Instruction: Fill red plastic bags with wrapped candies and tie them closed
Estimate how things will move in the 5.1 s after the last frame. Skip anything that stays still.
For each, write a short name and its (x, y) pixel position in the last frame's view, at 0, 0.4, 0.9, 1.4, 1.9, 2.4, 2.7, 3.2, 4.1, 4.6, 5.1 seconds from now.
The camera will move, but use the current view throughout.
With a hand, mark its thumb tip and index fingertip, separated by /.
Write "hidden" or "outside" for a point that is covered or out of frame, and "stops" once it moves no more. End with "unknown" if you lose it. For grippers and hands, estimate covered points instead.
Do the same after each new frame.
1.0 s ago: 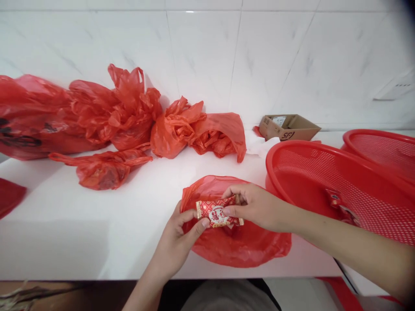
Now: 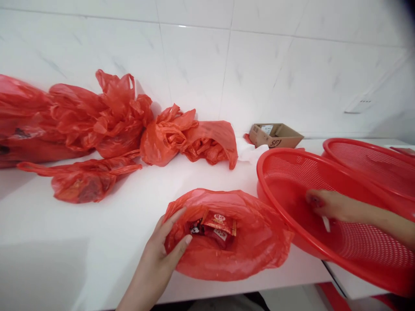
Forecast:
red plastic bag: (227, 236) (226, 235) (223, 232) (213, 230) (224, 237) (224, 231) (220, 226) (220, 231) (222, 228) (215, 229) (214, 231)
red candy packet with black lettering: (317, 202) hidden (187, 218) (195, 223) hidden hidden hidden hidden (197, 233) stops
red candy packet with white circle: (326, 222) hidden (196, 243) (221, 209) (203, 224) (196, 213) (193, 223) (204, 218) (201, 217) (210, 220) (213, 225)
left hand: (187, 229)/(185, 206) (192, 226)/(187, 202) (193, 221)/(196, 211) (189, 225)/(188, 209) (201, 229)/(203, 223) (195, 224)/(195, 221) (187, 219)/(191, 225) (197, 223)/(200, 235) (193, 225)/(195, 233) (184, 226)/(184, 213) (174, 237)/(159, 205)
right hand: (310, 200)/(318, 203) (273, 197)/(274, 189) (205, 229)/(202, 220) (226, 204)/(227, 189) (205, 212)/(201, 192) (200, 215)/(192, 211) (198, 222)/(195, 226) (205, 204)/(212, 214) (200, 219)/(199, 210) (211, 221)/(209, 206) unknown

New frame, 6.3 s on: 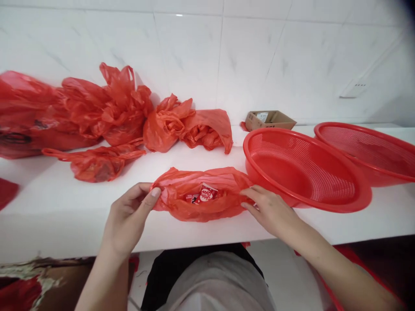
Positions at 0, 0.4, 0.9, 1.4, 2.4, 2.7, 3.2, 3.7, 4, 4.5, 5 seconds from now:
red plastic bag: (202, 195) (190, 180) (194, 146) (190, 153) (184, 158) (191, 176) (188, 165) (185, 181) (185, 179) (191, 169) (190, 169)
left hand: (158, 187)/(159, 192) (104, 76)/(119, 89) (131, 72)/(135, 78) (163, 75)/(170, 80) unknown
right hand: (246, 197)/(239, 193) (274, 115)/(266, 114) (254, 117)/(251, 106) (206, 86)/(206, 77) (190, 111)/(178, 112) (190, 130)/(179, 130) (233, 145)/(236, 153) (199, 161)/(202, 164) (199, 159)/(202, 162) (213, 157)/(213, 161) (215, 156)/(216, 159)

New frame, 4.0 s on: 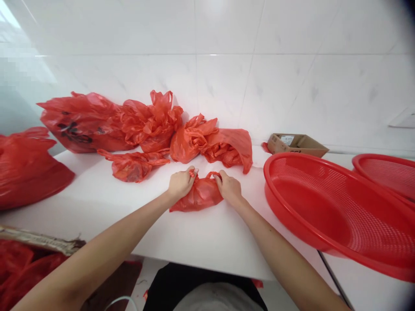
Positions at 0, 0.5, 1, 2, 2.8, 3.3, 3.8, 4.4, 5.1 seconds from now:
red plastic bag: (201, 194) (208, 185) (207, 185) (201, 187) (125, 180) (124, 183) (137, 174) (115, 174) (115, 174)
left hand: (196, 170)/(193, 175) (195, 175)/(190, 174) (190, 172)/(186, 175) (200, 176)/(198, 180) (119, 169)/(134, 158) (122, 170)/(131, 168) (142, 165)/(144, 160) (187, 164)/(193, 161) (229, 150)/(235, 149)
right hand: (216, 176)/(219, 178) (230, 175)/(230, 179) (233, 175)/(233, 177) (236, 171)/(234, 173) (231, 177)/(232, 177) (230, 178)/(231, 178) (229, 178)/(230, 178) (225, 165)/(226, 156) (231, 163)/(230, 164)

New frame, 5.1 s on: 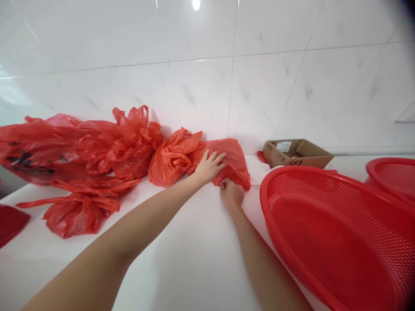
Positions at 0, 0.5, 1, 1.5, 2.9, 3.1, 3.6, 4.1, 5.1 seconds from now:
red plastic bag: hidden hidden hidden hidden (185, 239) (185, 239) (185, 239) (185, 239) (183, 254)
bundle of spare red plastic bags: (224, 162) (225, 161) (221, 162) (221, 161) (222, 156) (220, 155) (219, 153) (214, 153) (214, 157)
left hand: (218, 167)/(225, 164) (222, 162)/(221, 158) (208, 166)/(208, 167) (211, 155)/(211, 157) (200, 188)/(201, 188) (210, 184)/(219, 179) (226, 175)/(232, 172) (222, 178)/(224, 176) (105, 213)/(108, 209)
right hand: (223, 182)/(221, 183) (225, 179)/(224, 180) (221, 182)/(219, 183) (211, 182)/(214, 174) (215, 180)/(219, 169) (222, 179)/(222, 168) (232, 177)/(234, 168) (226, 174)/(227, 178) (253, 289)/(246, 301)

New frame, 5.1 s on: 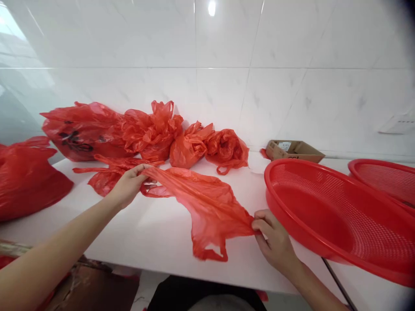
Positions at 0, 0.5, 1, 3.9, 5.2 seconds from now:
red plastic bag: (207, 207) (229, 205) (231, 214) stops
red perforated plastic basket: (387, 183) (387, 183) hidden hidden outside
left hand: (157, 173)/(155, 172) (178, 182)/(174, 176) (213, 178)/(214, 167) (188, 191)/(181, 188) unknown
right hand: (258, 228)/(253, 233) (334, 206)/(330, 196) unknown

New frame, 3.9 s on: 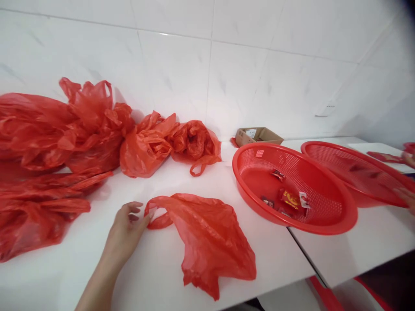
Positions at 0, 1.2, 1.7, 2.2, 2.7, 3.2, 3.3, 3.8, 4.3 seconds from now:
red plastic bag: (211, 238) (211, 238) (211, 238) (213, 236) (227, 229) (173, 216) (173, 218) (190, 238) (186, 211)
red and white 520 candy packet: hidden (324, 151) (270, 166) hidden hidden hidden hidden hidden hidden

